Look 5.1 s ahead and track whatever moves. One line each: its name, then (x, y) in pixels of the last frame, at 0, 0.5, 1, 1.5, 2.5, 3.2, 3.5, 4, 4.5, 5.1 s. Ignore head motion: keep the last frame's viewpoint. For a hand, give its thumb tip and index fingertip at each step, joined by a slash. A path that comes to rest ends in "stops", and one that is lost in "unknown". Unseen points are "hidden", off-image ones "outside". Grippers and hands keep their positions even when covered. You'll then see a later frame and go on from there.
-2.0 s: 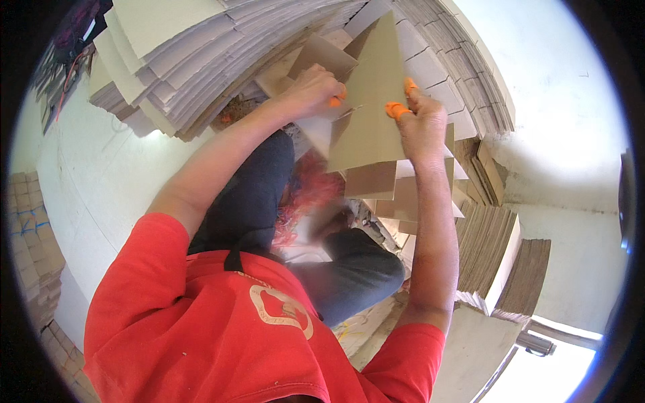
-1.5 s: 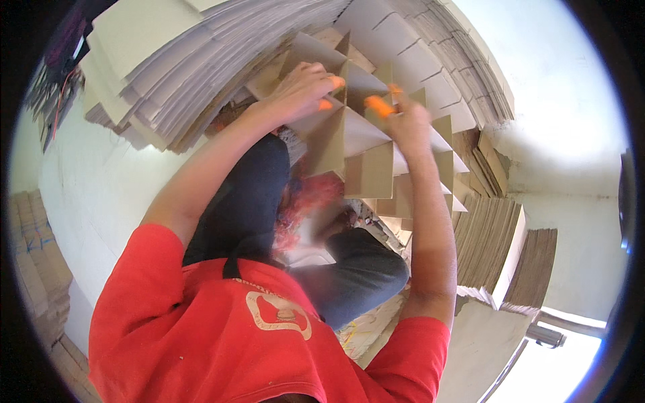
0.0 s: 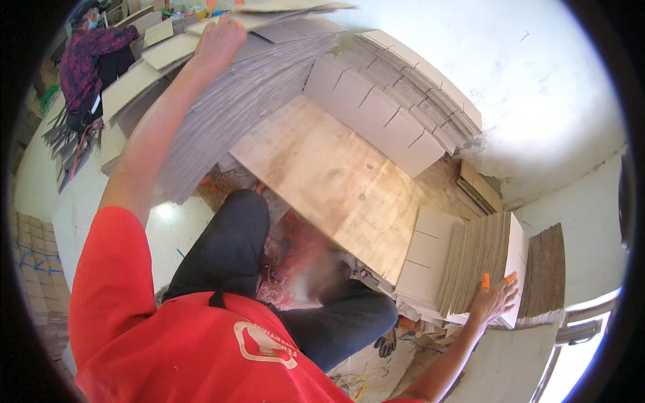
short slotted cardboard sheet: (515, 264) (509, 268) (528, 200) (471, 167) (456, 153) (439, 151) (440, 156) (446, 153) (443, 150) (445, 155)
long slotted cardboard strip: (371, 116) (371, 116) (371, 116) (371, 116) (361, 118) (386, 155) (381, 163) (382, 176) (381, 179) (382, 188)
left hand: (232, 39)/(233, 33) (258, 102)/(252, 90) (305, 153)/(307, 139) (375, 134)/(384, 121) (392, 137)/(394, 138) (403, 166)/(407, 165) (404, 178)/(406, 172) (399, 127)/(407, 116) (400, 124)/(405, 122) (406, 129)/(413, 130)
right hand: (488, 274)/(513, 272) (493, 290)/(494, 295) (518, 250)/(526, 243) (455, 206)/(481, 204) (440, 188)/(466, 179) (428, 195)/(444, 176) (422, 195)/(442, 179) (425, 195)/(438, 189) (422, 198)/(434, 187) (427, 205)/(444, 186)

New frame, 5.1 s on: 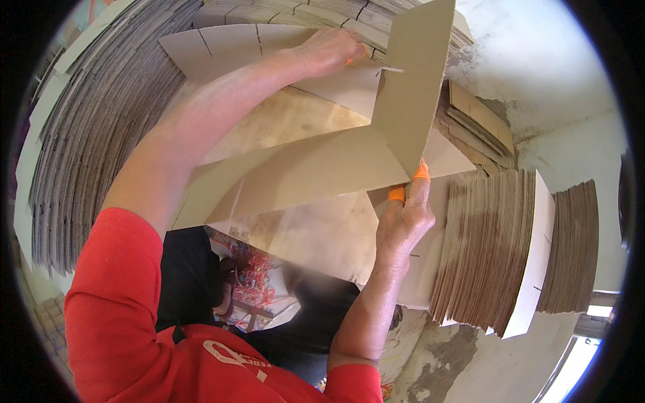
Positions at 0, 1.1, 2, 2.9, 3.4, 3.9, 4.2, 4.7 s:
short slotted cardboard sheet: (411, 101) (356, 220) (361, 279) stops
long slotted cardboard strip: (312, 173) (252, 214) (256, 205) (235, 198) (235, 200) (249, 205) (248, 209) (269, 209)
long slotted cardboard strip: (292, 62) (263, 167) (250, 131) stops
short slotted cardboard sheet: (534, 254) (534, 254) (538, 243) (337, 208) (294, 200) (289, 207) (283, 284) (283, 284)
short slotted cardboard sheet: hidden hidden hidden (531, 289) (531, 289) (531, 289) (531, 289) (539, 257)
left hand: (344, 58)/(357, 56) (271, 190)/(279, 145) (220, 191)/(226, 159) (256, 185)/(260, 177) (258, 181)/(262, 172) (268, 186)/(269, 175) (255, 193)/(261, 171) (218, 187)/(221, 163)
right hand: (397, 185)/(422, 152) (388, 241)/(407, 219) (528, 287)/(530, 293) (417, 246)/(459, 189) (374, 206)/(392, 156) (328, 229)/(338, 208) (371, 234)/(400, 212) (533, 287)/(532, 291)

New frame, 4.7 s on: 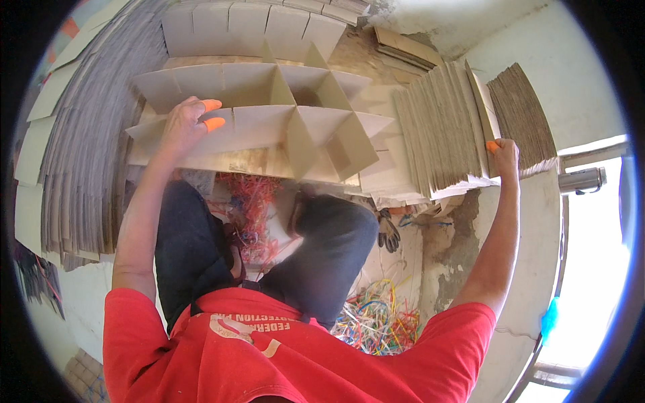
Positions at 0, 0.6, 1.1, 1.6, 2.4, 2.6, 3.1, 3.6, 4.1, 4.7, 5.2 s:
long slotted cardboard strip: (260, 127) (226, 137) (220, 137) (225, 132) (248, 126) (256, 126) (254, 126) (234, 122) (187, 145) (185, 144) (237, 117)
short slotted cardboard sheet: (482, 116) (274, 66) (242, 73) (227, 88) (238, 119) stops
short slotted cardboard sheet: hidden (474, 118) (474, 118) (474, 118) (474, 118) (474, 118) (480, 111) (279, 29) (174, 81) (173, 102) (182, 113)
left hand: (217, 122)/(217, 103) (217, 118)/(217, 110) (218, 112)/(221, 104) (222, 106)/(225, 98) (219, 117)/(220, 106) (209, 116)/(211, 95) (183, 116)/(183, 95) (174, 122)/(171, 111) (183, 115)/(179, 112) (181, 119)/(180, 114) (180, 114)/(179, 109)
right hand: (492, 143)/(493, 148) (347, 69)/(353, 33) (288, 66)/(290, 37) (255, 98)/(250, 69) (411, 109)/(437, 82) (472, 149)/(487, 148) (486, 148)/(492, 154) (359, 43)/outside (213, 73)/(217, 28) (198, 97)/(189, 72) (197, 124)/(202, 110)

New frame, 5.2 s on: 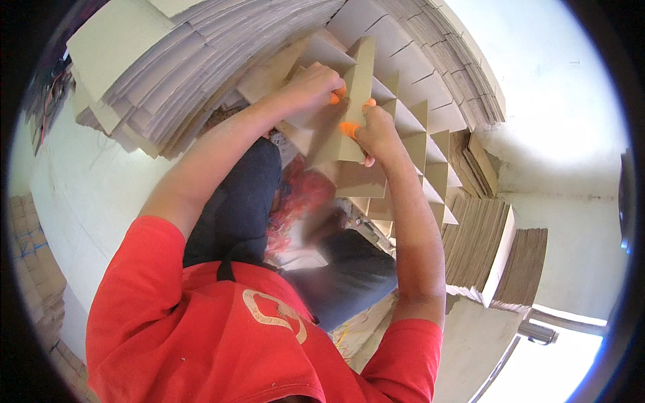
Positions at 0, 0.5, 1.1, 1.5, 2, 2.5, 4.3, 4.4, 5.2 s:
long slotted cardboard strip: (378, 146) (371, 138) (370, 145) (456, 77) hidden hidden hidden hidden hidden
short slotted cardboard sheet: (348, 106) (338, 117) hidden hidden hidden hidden hidden hidden hidden
small bunch of slotted cardboard sheets: hidden hidden (423, 219) (423, 219) (423, 219) (424, 223) (424, 224) (420, 223) (419, 159)
left hand: (334, 99)/(337, 94) (331, 106)/(353, 89) (361, 100)/(383, 96) (436, 96)/(441, 96) outside (299, 63)/(305, 47) (315, 153)/(319, 143) (316, 153)/(320, 144) (379, 147)/(376, 139)
right hand: (351, 126)/(359, 117) (376, 120)/(396, 113) (390, 180)/(396, 173) (458, 208)/(477, 200) (425, 272)/(430, 270) (400, 245)/(393, 247) (386, 263)/(388, 262) (385, 262)/(386, 261) (399, 216)/(397, 214)

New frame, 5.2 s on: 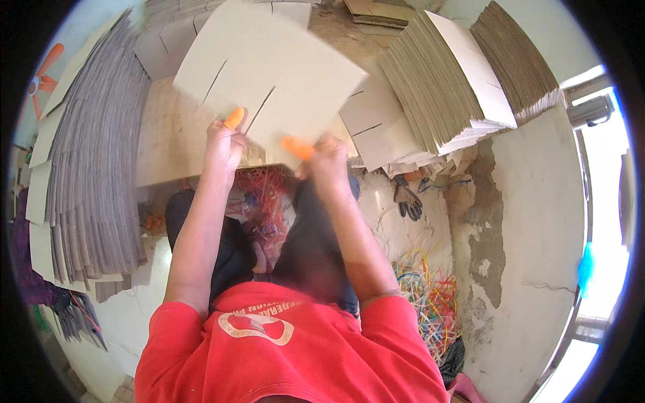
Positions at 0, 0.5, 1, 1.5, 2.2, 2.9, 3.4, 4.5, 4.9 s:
small bunch of slotted cardboard sheets: (267, 81) (233, 115) (259, 118) (275, 108) (367, 92) (373, 89) (373, 85) (355, 80) (355, 80)
left hand: (236, 112)/(236, 107) (212, 137)/(212, 132) (237, 141)/(234, 136) (258, 136)/(258, 127) (278, 134)/(279, 131) (282, 134)/(284, 132) (274, 138)/(276, 136) (359, 140)/(349, 124) (363, 139)/(353, 124)
right hand: (292, 143)/(293, 142) (340, 127)/(348, 104) (353, 122)/(344, 103) (348, 98)/(347, 94) (410, 97)/(412, 102) (411, 88)/(427, 73) (402, 95)/(423, 66) (401, 118)/(423, 95) (398, 113)/(422, 102)

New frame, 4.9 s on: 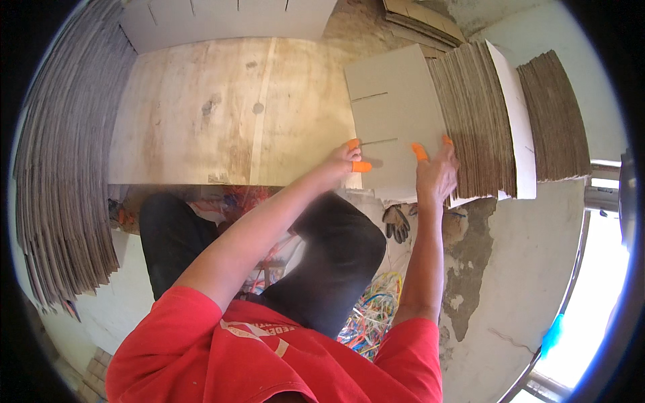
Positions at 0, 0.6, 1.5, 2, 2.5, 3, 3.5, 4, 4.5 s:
short slotted cardboard sheet: (395, 119) (395, 111) (481, 94) (296, 21) outside outside outside outside (346, 0)
long slotted cardboard strip: (227, 20) (227, 20) (227, 20) (227, 20) (227, 20) (233, 11) (212, 38) (223, 36) (260, 56)
left hand: (368, 166)/(359, 141) (372, 168)/(370, 142) (356, 139)/(359, 131) (229, 62)/(231, 62) outside outside (270, 19)/(273, 19) (281, 23)/(286, 24) (306, 28)/(297, 12)
right hand: (416, 147)/(445, 140) (432, 165)/(447, 164) (505, 172)/(500, 170) (339, 81)/(357, 58) (405, 58)/(438, 37) (375, 45)/(418, 25) (356, 41)/(393, 8) (356, 48)/(379, 11) (352, 62)/(372, 26)

